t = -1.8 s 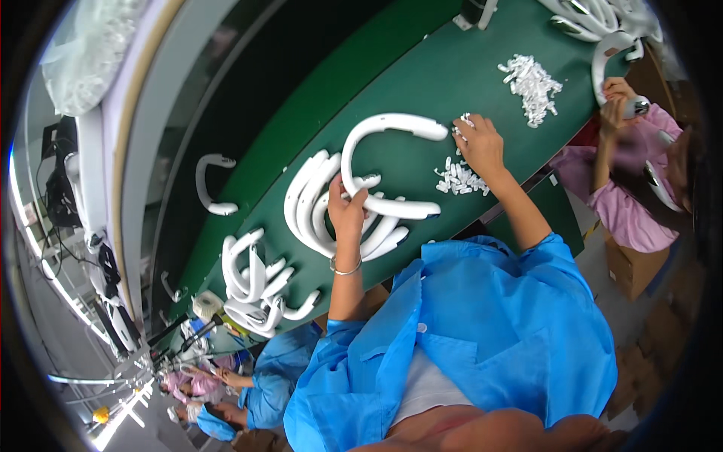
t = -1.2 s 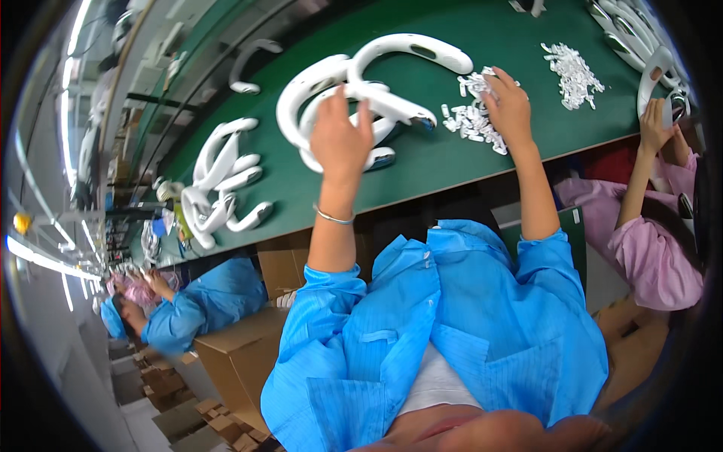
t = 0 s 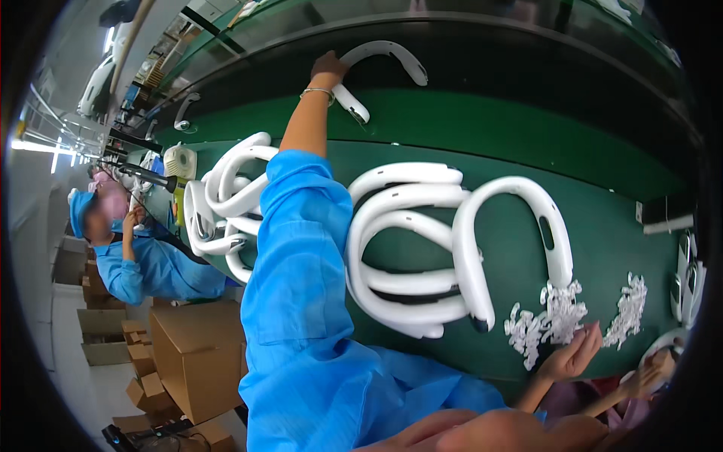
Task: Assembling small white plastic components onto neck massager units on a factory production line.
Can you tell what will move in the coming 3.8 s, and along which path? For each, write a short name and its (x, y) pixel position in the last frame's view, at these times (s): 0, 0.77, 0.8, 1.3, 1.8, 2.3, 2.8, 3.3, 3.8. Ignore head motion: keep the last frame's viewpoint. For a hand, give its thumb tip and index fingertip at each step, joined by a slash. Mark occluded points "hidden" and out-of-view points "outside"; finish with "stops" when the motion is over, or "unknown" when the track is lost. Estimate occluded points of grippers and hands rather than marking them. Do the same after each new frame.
white neck massager: (356, 59) (397, 56) (410, 64) (541, 346) (546, 353) (484, 382) (520, 363) (518, 383) (493, 373)
left hand: (343, 64)/(336, 62) (386, 79)/(398, 82) (396, 87)/(411, 93) (514, 343)/(526, 334) (523, 344)/(533, 347) (492, 364)/(507, 344) (499, 368)/(514, 342) (496, 372)/(513, 348) (508, 361)/(514, 345)
right hand: (583, 332)/(594, 321) (587, 307)/(595, 292) (587, 309)/(594, 295) (570, 337)/(571, 321) (555, 357)/(557, 347) (512, 372)/(515, 365) (507, 369)/(514, 357) (513, 406)/(526, 381) (580, 355)/(585, 346)

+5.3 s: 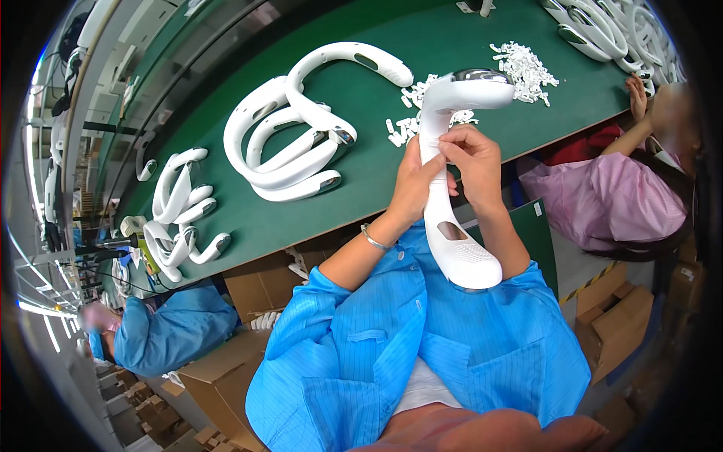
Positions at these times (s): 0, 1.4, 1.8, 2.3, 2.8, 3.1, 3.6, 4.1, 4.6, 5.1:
white neck massager: (433, 147) (439, 107) (586, 4) (615, 18) (594, 10) hidden hidden hidden hidden hidden
left hand: (440, 154)/(440, 136) (436, 86)/(443, 85) (408, 141)/(410, 134) (380, 181)/(383, 171) (383, 182)/(385, 172) (391, 179)/(393, 169) (268, 334)/(326, 333) (56, 117)/(51, 90) (216, 39)/(211, 35) (304, 78)/(292, 82)
right hand: (443, 145)/(443, 140) (435, 196)/(456, 164) (552, 51)/(565, 35) (597, 18)/(596, 14) (579, 16)/(583, 11) (483, 47)/(480, 36) (240, 249)/(253, 262) (242, 243)/(247, 247) (262, 296)/(254, 285) (328, 142)/(318, 112)

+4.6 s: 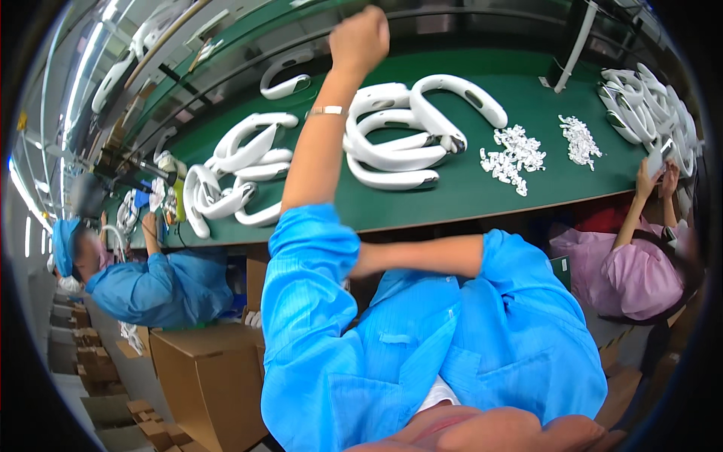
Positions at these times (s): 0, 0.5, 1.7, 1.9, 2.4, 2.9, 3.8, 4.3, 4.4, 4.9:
white neck massager: (418, 96) (409, 94) (461, 123) (465, 131) (486, 151) (490, 152) (486, 154) (491, 152) (494, 153) (500, 156)
left hand: (377, 24)/(372, 19) (420, 92)/(403, 93) (461, 120)/(470, 120) (464, 128)/(471, 128) (495, 158)/(491, 138) (495, 172)/(493, 149) (487, 161)/(494, 150) (491, 166)/(494, 148) (492, 165)/(495, 147) (499, 167)/(500, 152)
right hand: (321, 273)/(313, 260) (431, 149)/(432, 121) (507, 126)/(501, 126) (512, 133)/(504, 126) (507, 149)/(502, 147) (496, 155)/(496, 155) (495, 167)/(496, 157) (499, 173)/(502, 154) (504, 175)/(505, 156) (507, 169)/(500, 165)

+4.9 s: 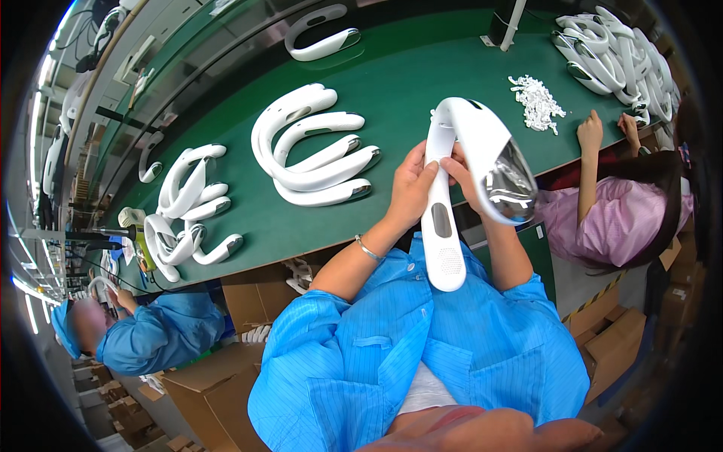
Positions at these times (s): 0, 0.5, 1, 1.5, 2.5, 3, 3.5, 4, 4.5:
white neck massager: (441, 145) (425, 131) (457, 115) (485, 123) (481, 169) (496, 162) (499, 165) (489, 165) (474, 159)
left hand: (437, 163)/(438, 141) (433, 155)/(435, 146) (468, 122)/(466, 116) (490, 135)/(491, 123) (486, 140)/(494, 135) (503, 166)/(503, 142) (507, 172)/(507, 146) (494, 172)/(496, 148) (466, 136)/(486, 142)
right hand: (450, 159)/(443, 153) (523, 110)/(525, 102) (533, 98)/(534, 89) (509, 123)/(505, 115) (495, 148)/(490, 130) (514, 165)/(510, 139) (512, 171)/(510, 139) (501, 169)/(502, 142) (498, 153)/(484, 135)

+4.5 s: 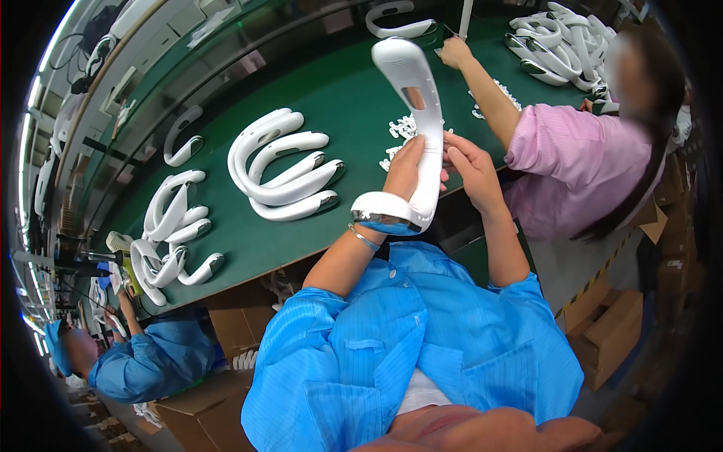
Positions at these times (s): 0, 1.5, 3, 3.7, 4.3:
white neck massager: (430, 158) (427, 158) (550, 31) (564, 31) (566, 35)
left hand: (420, 138)/(441, 141) (423, 141)/(434, 129) (367, 195)/(373, 183) (374, 229)/(378, 218) (377, 228)/(380, 216)
right hand: (452, 149)/(438, 135) (439, 137)/(428, 119) (516, 49)/(524, 40) (535, 35)/(536, 32) (532, 43)/(532, 45)

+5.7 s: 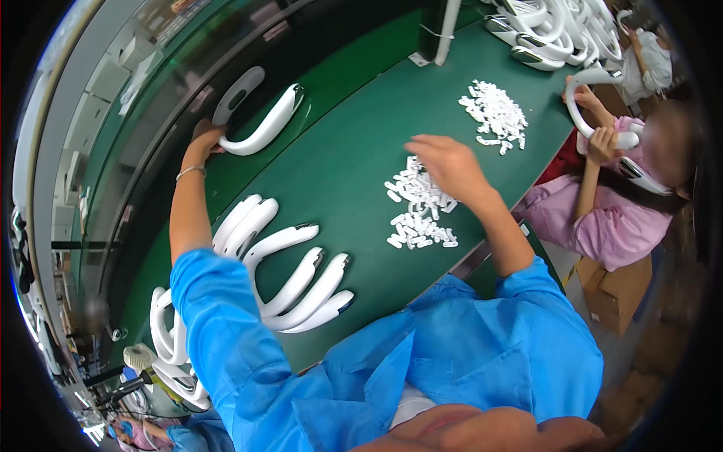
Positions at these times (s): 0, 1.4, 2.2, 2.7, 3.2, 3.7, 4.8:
white neck massager: (226, 138) (407, 189) (410, 163) (429, 234) (416, 260) (420, 271) (438, 266)
left hand: (225, 128)/(222, 131) (413, 194)/(392, 175) (420, 184)/(429, 183) (422, 221)/(428, 205) (415, 256)/(422, 248) (410, 263)/(414, 260) (444, 301)/(421, 257)
right hand: (426, 159)/(415, 147) (483, 172)/(479, 161) (472, 199)/(464, 196) (453, 254)/(444, 249) (459, 293)/(448, 292) (433, 286)/(428, 281) (452, 280)/(442, 262)

